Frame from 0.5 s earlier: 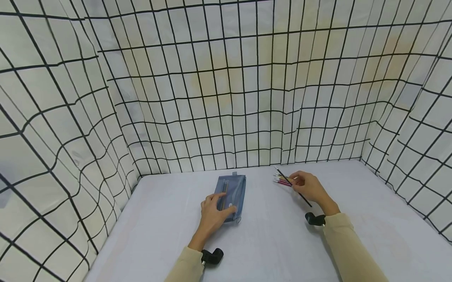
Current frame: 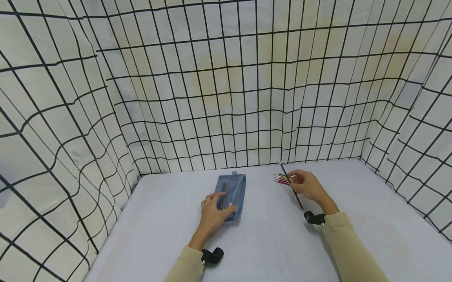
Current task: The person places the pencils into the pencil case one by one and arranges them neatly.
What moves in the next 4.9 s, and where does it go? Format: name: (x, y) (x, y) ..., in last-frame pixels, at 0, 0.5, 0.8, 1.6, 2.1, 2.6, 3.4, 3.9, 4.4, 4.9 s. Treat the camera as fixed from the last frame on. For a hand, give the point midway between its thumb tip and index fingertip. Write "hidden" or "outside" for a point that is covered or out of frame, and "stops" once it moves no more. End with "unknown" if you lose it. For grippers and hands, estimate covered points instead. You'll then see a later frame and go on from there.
black striped pencil: (292, 186) (287, 187) (282, 189) (263, 199) (252, 201) (246, 198) (239, 197) hidden hidden hidden
right hand: (280, 179) (276, 179) (271, 181) (252, 191) (242, 194) (236, 191) (230, 188) (230, 190) (243, 187) (266, 180)

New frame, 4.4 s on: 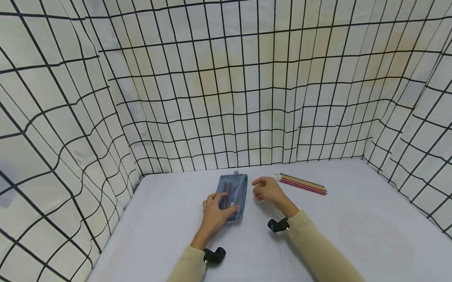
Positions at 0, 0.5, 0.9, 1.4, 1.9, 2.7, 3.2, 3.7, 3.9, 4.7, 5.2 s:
red striped pencil: (302, 188) (302, 188) (302, 188) (302, 188) (302, 188) (299, 190) (299, 188) (297, 187) (295, 186) (290, 188) (285, 188)
right hand: (245, 187) (268, 180) (280, 177) (286, 180) (288, 184) (289, 186) (287, 184) (284, 182) (283, 181) (278, 180) (274, 181)

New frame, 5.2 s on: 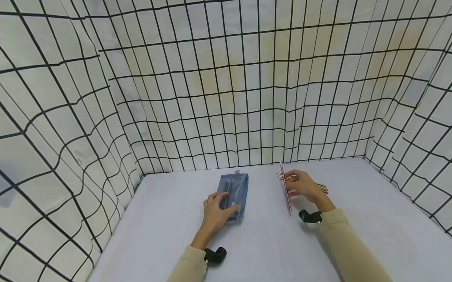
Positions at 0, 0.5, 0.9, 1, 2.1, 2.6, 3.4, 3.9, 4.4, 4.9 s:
red striped pencil: (286, 188) (274, 192) (268, 196) (266, 197) (249, 197) (245, 199) hidden hidden hidden hidden
right hand: (275, 180) (264, 184) (258, 187) (256, 188) (239, 190) (235, 189) (235, 189) (253, 185) (273, 177) (284, 176)

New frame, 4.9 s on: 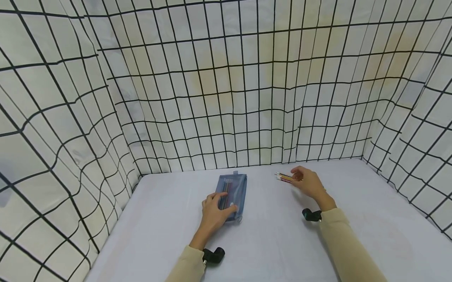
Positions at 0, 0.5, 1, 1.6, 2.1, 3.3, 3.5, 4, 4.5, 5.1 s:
red striped pencil: (302, 186) (302, 186) (302, 186) (300, 189) (301, 189) (297, 184) (294, 184) (286, 185) (274, 192) (261, 199)
right hand: (283, 176) (288, 178) (289, 182) (291, 185) (288, 184) (284, 174) (283, 174) (276, 175) (264, 182) (251, 189)

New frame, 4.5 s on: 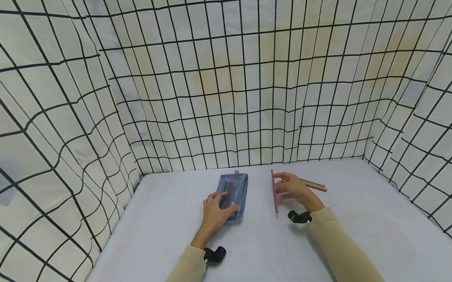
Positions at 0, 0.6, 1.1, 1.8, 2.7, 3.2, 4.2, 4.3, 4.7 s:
red striped pencil: (275, 192) (262, 199) (253, 201) (244, 198) hidden hidden hidden hidden hidden
right hand: (265, 181) (252, 189) (243, 191) (235, 188) (240, 188) (262, 181) (286, 178) (287, 179) (290, 181)

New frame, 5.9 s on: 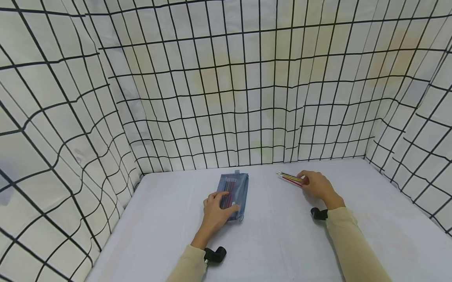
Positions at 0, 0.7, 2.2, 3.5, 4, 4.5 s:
red striped pencil: (303, 186) (302, 185) (295, 179) (270, 190) (263, 194) (256, 200)
right hand: (291, 182) (290, 180) (283, 173) (260, 183) (254, 188) (247, 193)

